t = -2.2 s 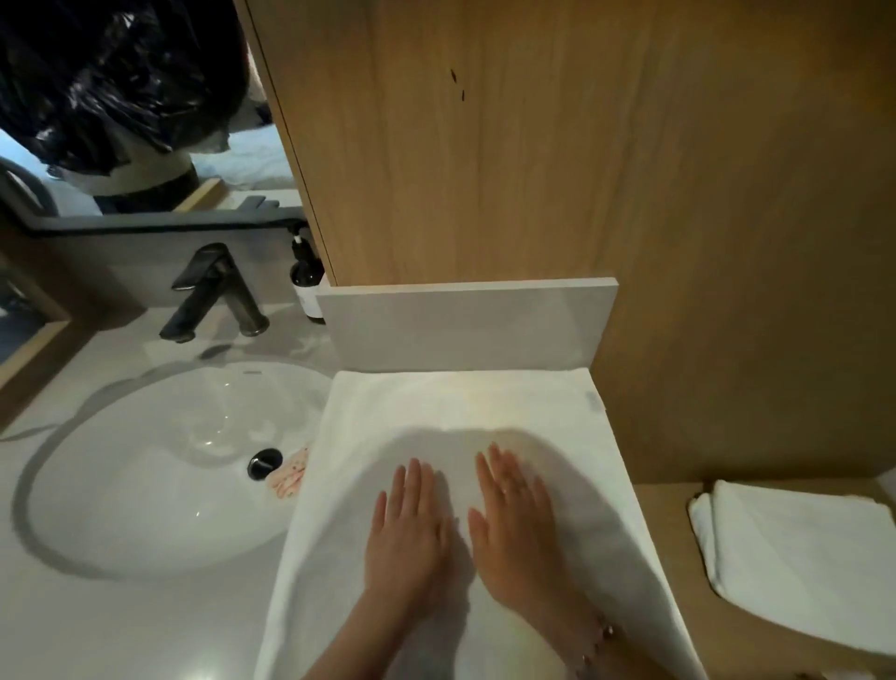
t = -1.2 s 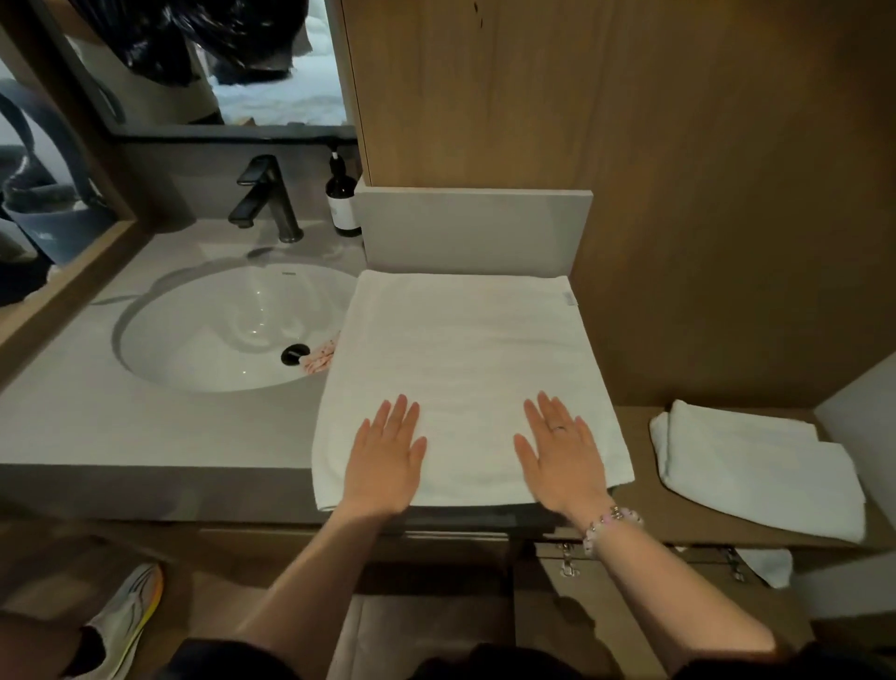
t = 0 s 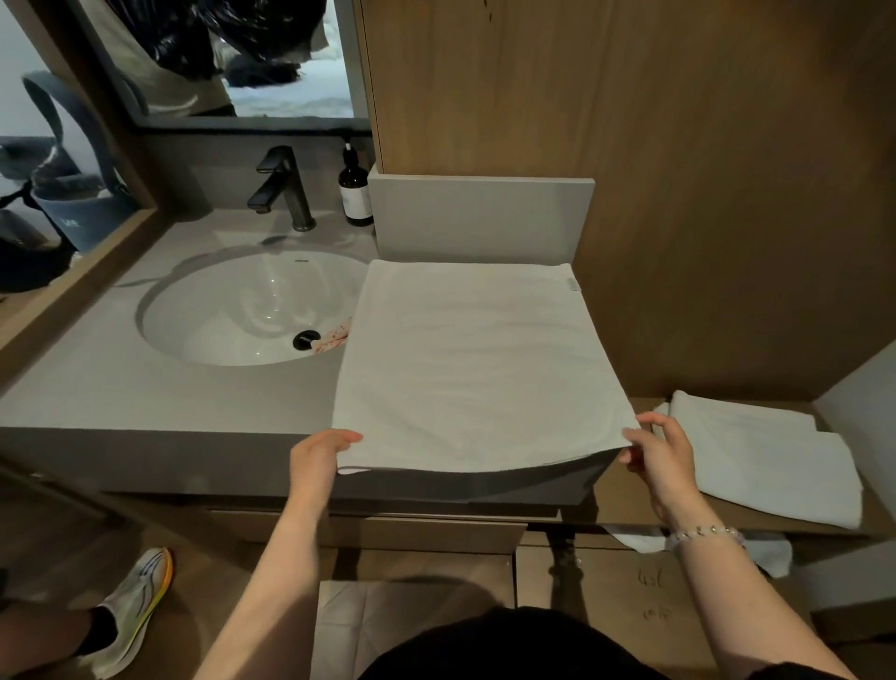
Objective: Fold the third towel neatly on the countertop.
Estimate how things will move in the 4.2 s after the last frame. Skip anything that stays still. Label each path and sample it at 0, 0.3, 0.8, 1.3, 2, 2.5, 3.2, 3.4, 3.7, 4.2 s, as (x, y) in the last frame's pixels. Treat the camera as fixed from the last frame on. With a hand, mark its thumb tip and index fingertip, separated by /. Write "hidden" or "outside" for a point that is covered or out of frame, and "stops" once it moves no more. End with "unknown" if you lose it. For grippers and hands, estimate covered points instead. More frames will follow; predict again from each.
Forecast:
white hand towel: (479, 359) (479, 346) (483, 337) (477, 321) stops
left hand: (338, 445)/(362, 435) (334, 429)/(350, 395) (346, 372)/(353, 374) (344, 320)/(349, 345) (356, 307)/(351, 324) (363, 314)/(349, 324) (458, 328)/(447, 299) (458, 340)/(446, 311) (456, 343)/(443, 314) (443, 344)/(403, 317)
right hand: (625, 432)/(628, 417) (624, 398)/(615, 386) (617, 357)/(611, 375) (602, 308)/(605, 342) (586, 296)/(592, 327) (578, 307)/(593, 333) (481, 330)/(479, 307) unknown

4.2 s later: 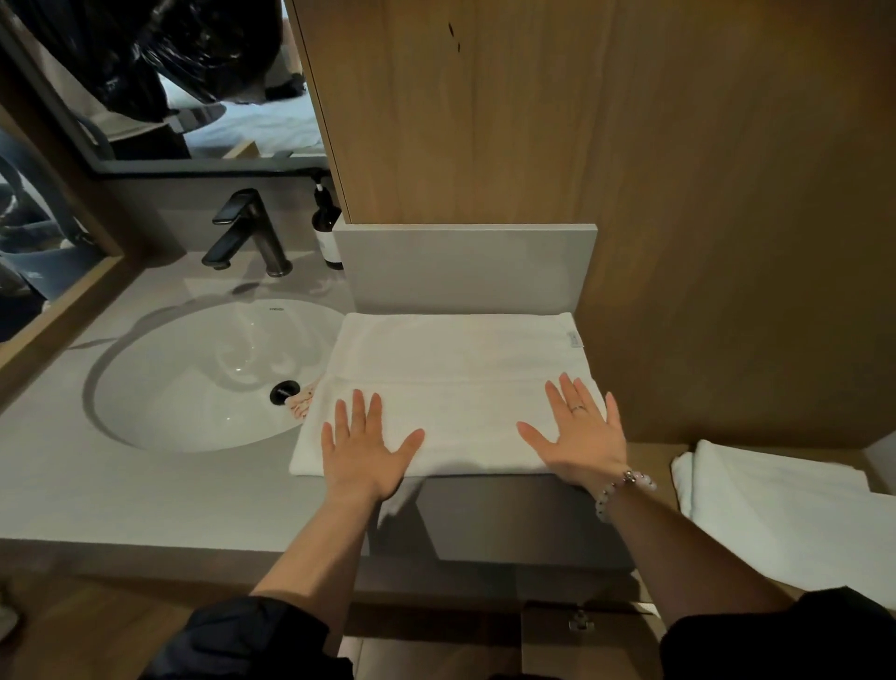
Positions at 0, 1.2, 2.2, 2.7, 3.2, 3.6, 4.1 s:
white hand towel: (459, 393) (461, 394) (459, 389) (448, 398) (458, 404) (454, 404) (448, 412)
left hand: (416, 427)/(372, 390) (352, 337)/(357, 339) (345, 314)/(353, 316) (320, 367)/(334, 361) (348, 362)/(342, 366) (337, 381)/(335, 364) (327, 388)/(331, 365)
right hand: (521, 422)/(547, 375) (560, 354)/(563, 359) (568, 327)/(564, 322) (590, 360)/(576, 351) (574, 378)/(595, 373) (577, 308)/(558, 333) (545, 407)/(556, 414)

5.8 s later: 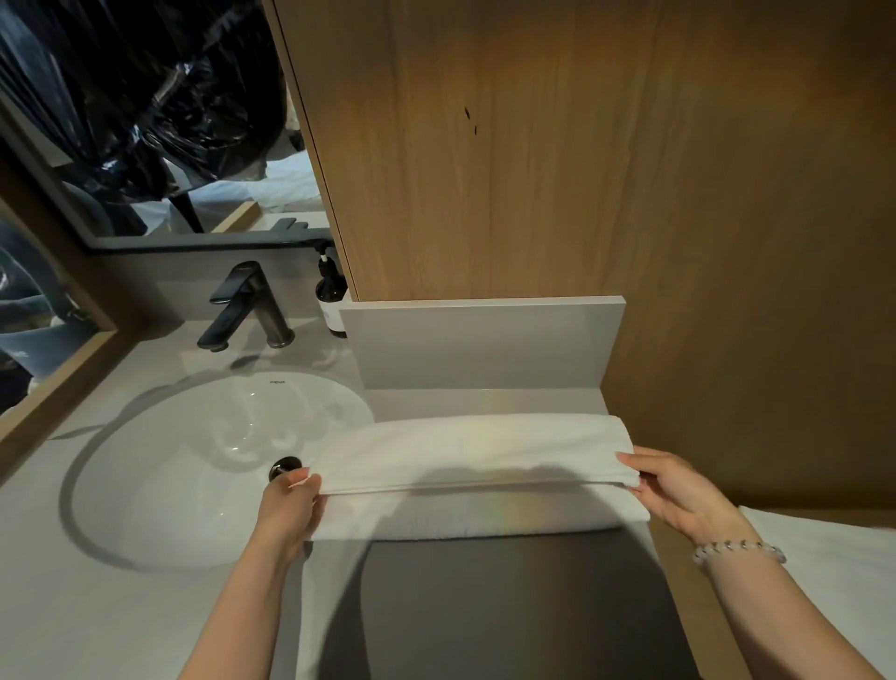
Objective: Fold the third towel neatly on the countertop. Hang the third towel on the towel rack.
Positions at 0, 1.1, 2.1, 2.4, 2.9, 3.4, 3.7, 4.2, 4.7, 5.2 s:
white hand towel: (476, 474) hidden hidden (491, 448) (482, 416) (516, 330) (565, 205) outside hidden hidden

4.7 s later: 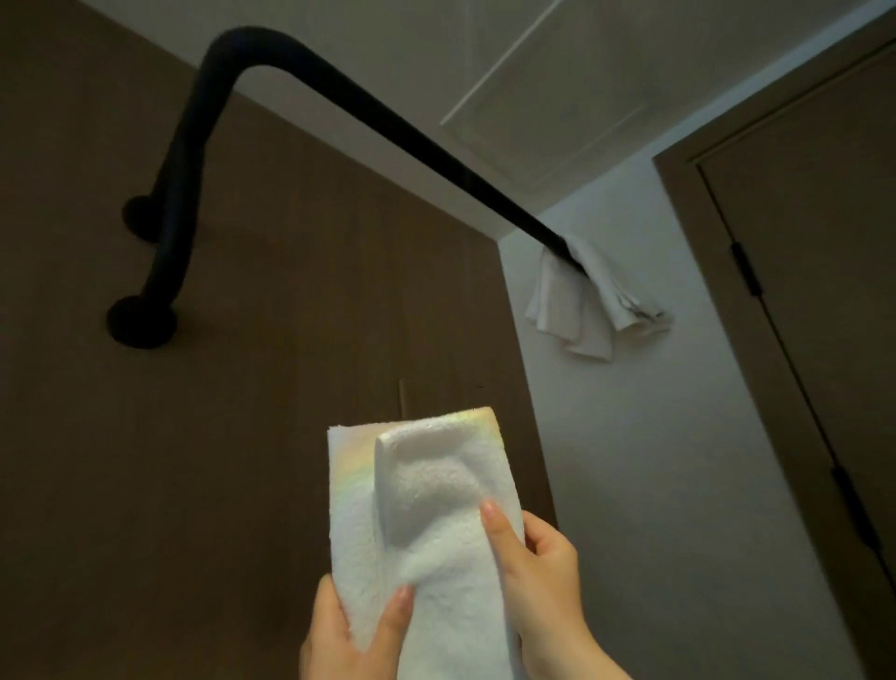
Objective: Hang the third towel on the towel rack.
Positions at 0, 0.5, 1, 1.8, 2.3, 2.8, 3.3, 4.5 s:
white hand towel: (516, 632) (643, 481) (653, 451) (596, 348) (564, 331) (563, 305) (556, 289) (562, 254)

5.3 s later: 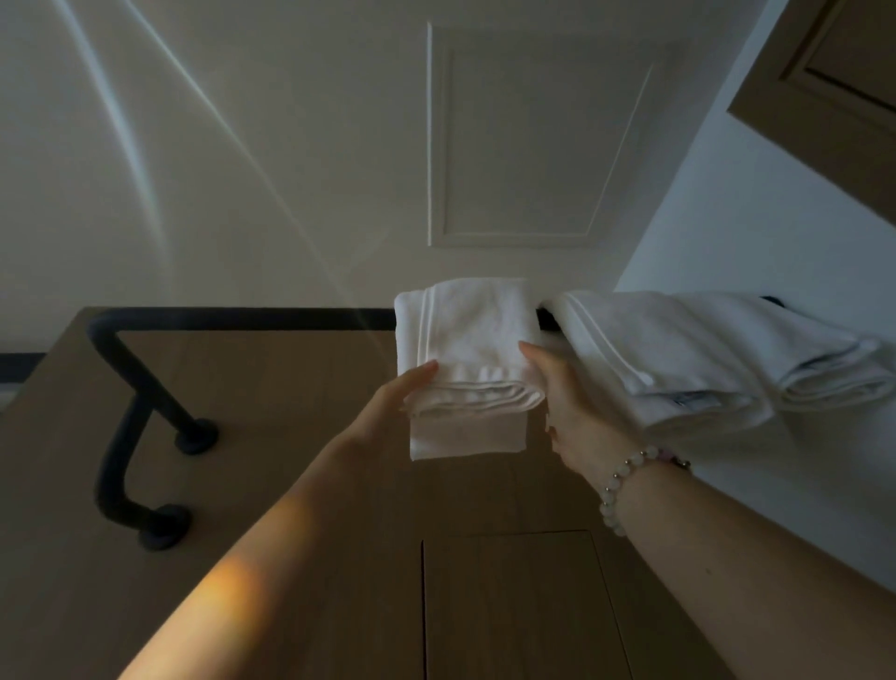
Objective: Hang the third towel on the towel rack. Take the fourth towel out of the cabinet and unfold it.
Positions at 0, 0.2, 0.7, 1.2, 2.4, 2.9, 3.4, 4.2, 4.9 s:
white hand towel: (469, 358) (466, 359) (498, 355) (502, 363) (490, 460) hidden hidden hidden hidden
left hand: (442, 368)/(464, 384) (439, 376)/(453, 391) (492, 335)/(484, 363) (498, 374)/(484, 385) outside/(459, 655) outside unknown
right hand: (515, 347)/(501, 363) (518, 349)/(495, 365) (542, 362)/(536, 393) (542, 386)/(524, 392) outside/(562, 676) outside unknown

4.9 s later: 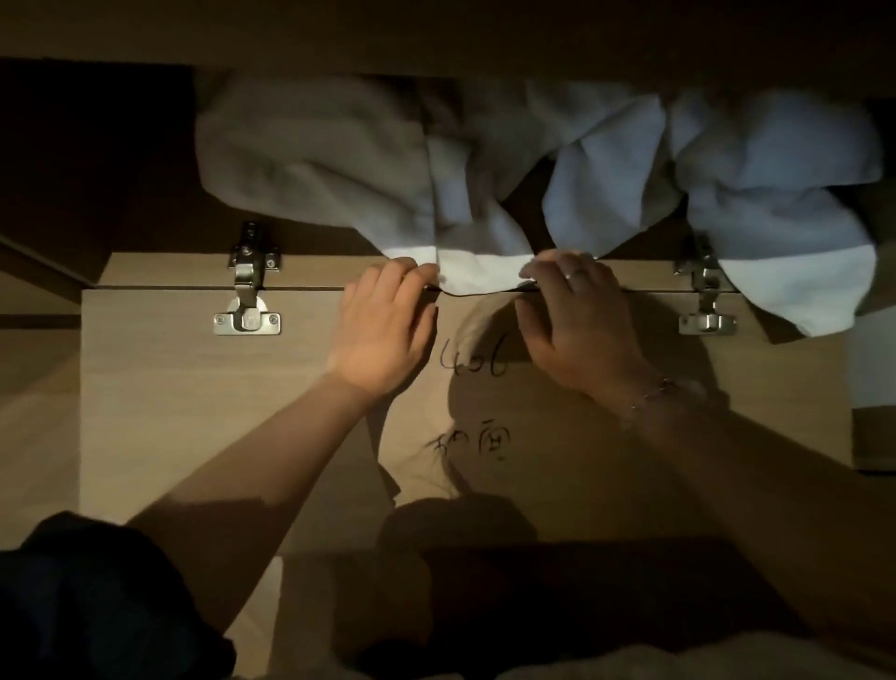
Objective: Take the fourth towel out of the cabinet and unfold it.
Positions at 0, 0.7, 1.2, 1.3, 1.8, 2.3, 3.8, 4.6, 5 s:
crumpled white hand towel: (367, 175) (373, 216) (401, 257) (400, 256) (408, 282) (428, 366) (511, 333) hidden hidden
left hand: (428, 304)/(426, 273) (431, 338)/(431, 342) (414, 347)/(431, 357) (381, 322)/(400, 326) (353, 282)/(304, 252) (412, 314)/(439, 348) (490, 190)/(380, 3) unknown
right hand: (519, 299)/(525, 277) (479, 362)/(514, 257) (459, 385)/(442, 307) (468, 366)/(454, 336) (468, 369)/(468, 311) (427, 346)/(481, 228) unknown

